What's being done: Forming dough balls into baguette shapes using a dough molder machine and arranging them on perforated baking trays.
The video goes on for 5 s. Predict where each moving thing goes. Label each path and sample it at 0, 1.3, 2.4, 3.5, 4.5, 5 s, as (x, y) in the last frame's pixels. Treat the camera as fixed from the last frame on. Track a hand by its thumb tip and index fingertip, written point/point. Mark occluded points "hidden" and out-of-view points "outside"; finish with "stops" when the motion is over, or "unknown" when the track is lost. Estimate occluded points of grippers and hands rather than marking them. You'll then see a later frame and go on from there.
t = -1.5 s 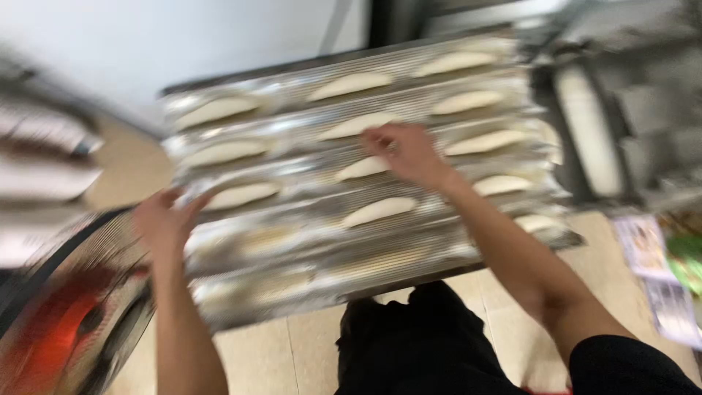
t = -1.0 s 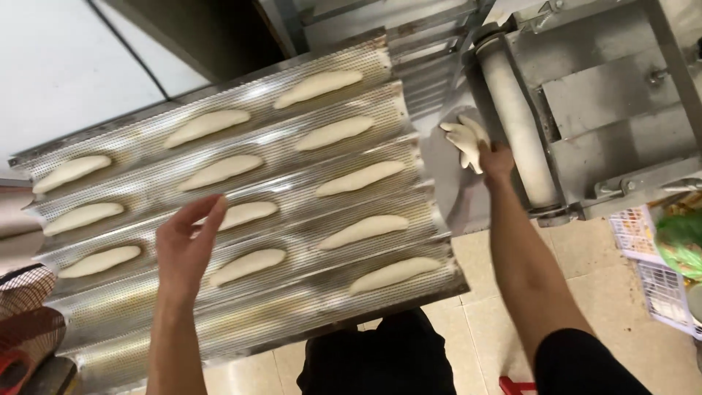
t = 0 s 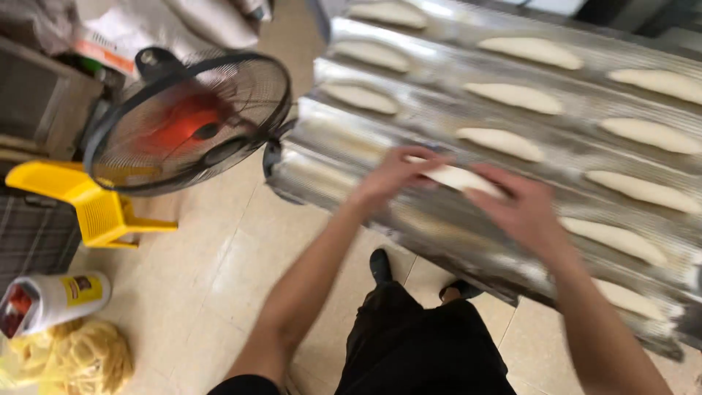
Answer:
shaped dough log: (456, 178) (342, 140) (342, 140) (342, 140) (342, 140) hidden
shaped dough log: hidden (691, 231) (323, 183) (322, 179) (322, 179) hidden
shaped dough log: hidden hidden hidden (687, 222) (468, 238) hidden
left hand: (444, 160)/(443, 166) (596, 201)/(586, 187) (313, 166)/(311, 168) (598, 232)/(594, 211) (451, 216)/(433, 206) (203, 370)/(210, 347)
right hand: (471, 195)/(475, 168) (682, 248)/(695, 239) (336, 205)/(342, 189) (700, 227)/(699, 228) (491, 265)/(495, 242) unknown

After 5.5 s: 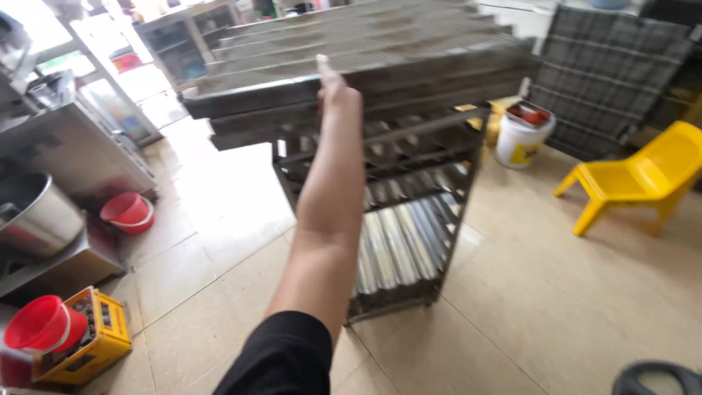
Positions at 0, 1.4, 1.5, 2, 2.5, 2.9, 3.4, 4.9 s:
perforated baguette tray: (356, 49) outside hidden hidden hidden hidden hidden hidden
left hand: (326, 50)/(333, 85) outside outside outside outside unknown

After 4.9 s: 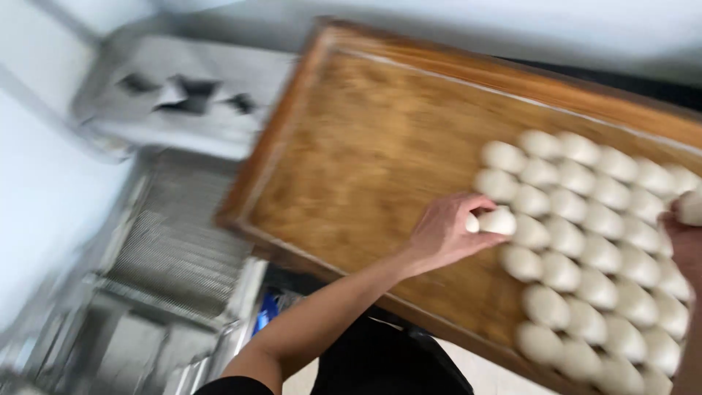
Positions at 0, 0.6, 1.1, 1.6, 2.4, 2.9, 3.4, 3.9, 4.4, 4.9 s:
round dough ball: (497, 222) (165, 156) (156, 93) hidden hidden hidden hidden hidden hidden hidden
round dough ball: (472, 223) (164, 185) (190, 137) (167, 99) hidden hidden hidden hidden hidden hidden
round dough ball: hidden hidden hidden hidden (666, 178) (699, 202) (420, 141) (168, 86) hidden hidden
round dough ball: (496, 184) (496, 184) (496, 184) (496, 184) (496, 184) (496, 184) (467, 208) (169, 137) (165, 103) hidden
round dough ball: (502, 157) (502, 157) (502, 157) (502, 157) (502, 157) (451, 151) (316, 160) (174, 169) (193, 135) (170, 114)
left hand: (496, 236)/(486, 209) (164, 160)/(184, 152) (167, 127)/(193, 115) (147, 125)/(175, 108) (470, 162)/(465, 143) (461, 155)/(447, 129) (464, 215)/(468, 198) (173, 140)/(180, 122) (169, 118)/(189, 109) (157, 127)/(186, 111)

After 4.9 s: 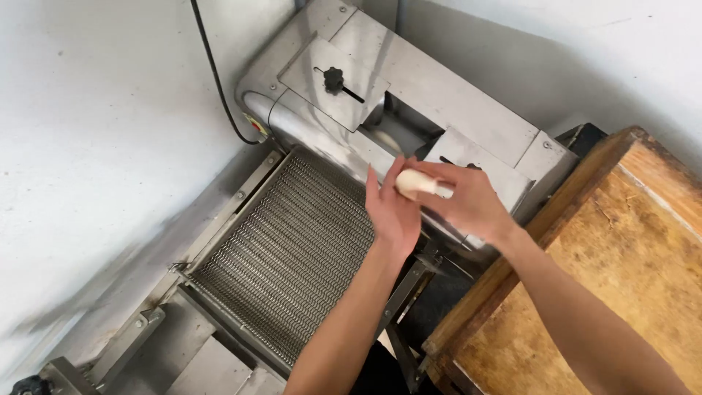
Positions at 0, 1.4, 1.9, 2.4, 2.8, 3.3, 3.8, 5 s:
left hand: (369, 173)/(403, 159) outside outside outside outside outside outside outside
right hand: (419, 179)/(416, 157) outside outside outside outside outside outside outside

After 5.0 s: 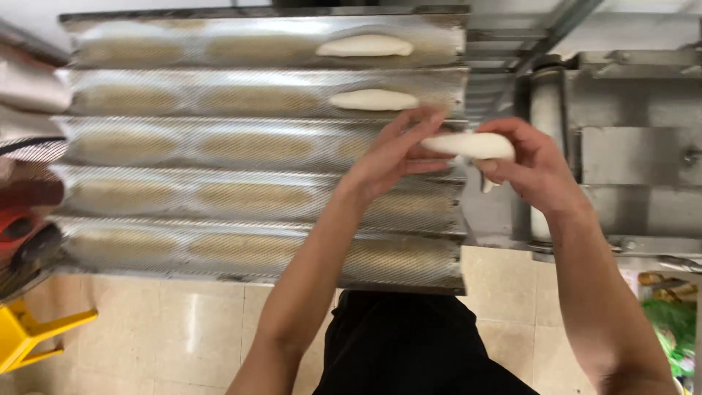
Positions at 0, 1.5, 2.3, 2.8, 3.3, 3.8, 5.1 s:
shaped dough log: (469, 146) (378, 151) stops
shaped dough log: hidden (490, 154) (381, 203) stops
shaped dough log: hidden hidden (496, 156) (515, 163) (386, 260) stops
shaped dough log: hidden hidden (482, 169) (482, 169) (482, 169) (482, 169) (227, 46)
left hand: (430, 121)/(429, 110) (449, 163)/(437, 135) (366, 183)/(348, 177) (441, 187)/(436, 174) (370, 251)/(369, 244) (351, 251)/(334, 242) (225, 36)/(233, 38)
right hand: (486, 164)/(482, 130) (525, 167)/(508, 143) (504, 157)/(506, 148) (519, 160)/(511, 153) (406, 281)/(399, 251) (463, 245)/(458, 222) (259, 63)/(251, 36)

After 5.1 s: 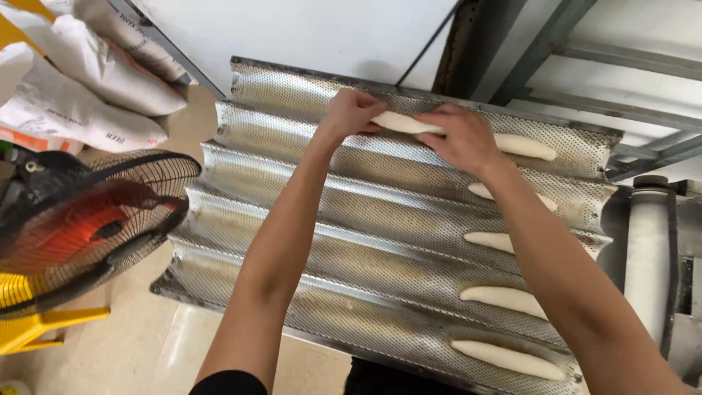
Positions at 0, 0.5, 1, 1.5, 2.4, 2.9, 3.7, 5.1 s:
shaped dough log: (404, 123) (449, 147) hidden hidden hidden hidden hidden hidden
left hand: (388, 108)/(388, 108) (585, 334)/(602, 330) unknown
right hand: (420, 140)/(418, 115) (593, 184)/(594, 158) outside outside outside outside outside outside

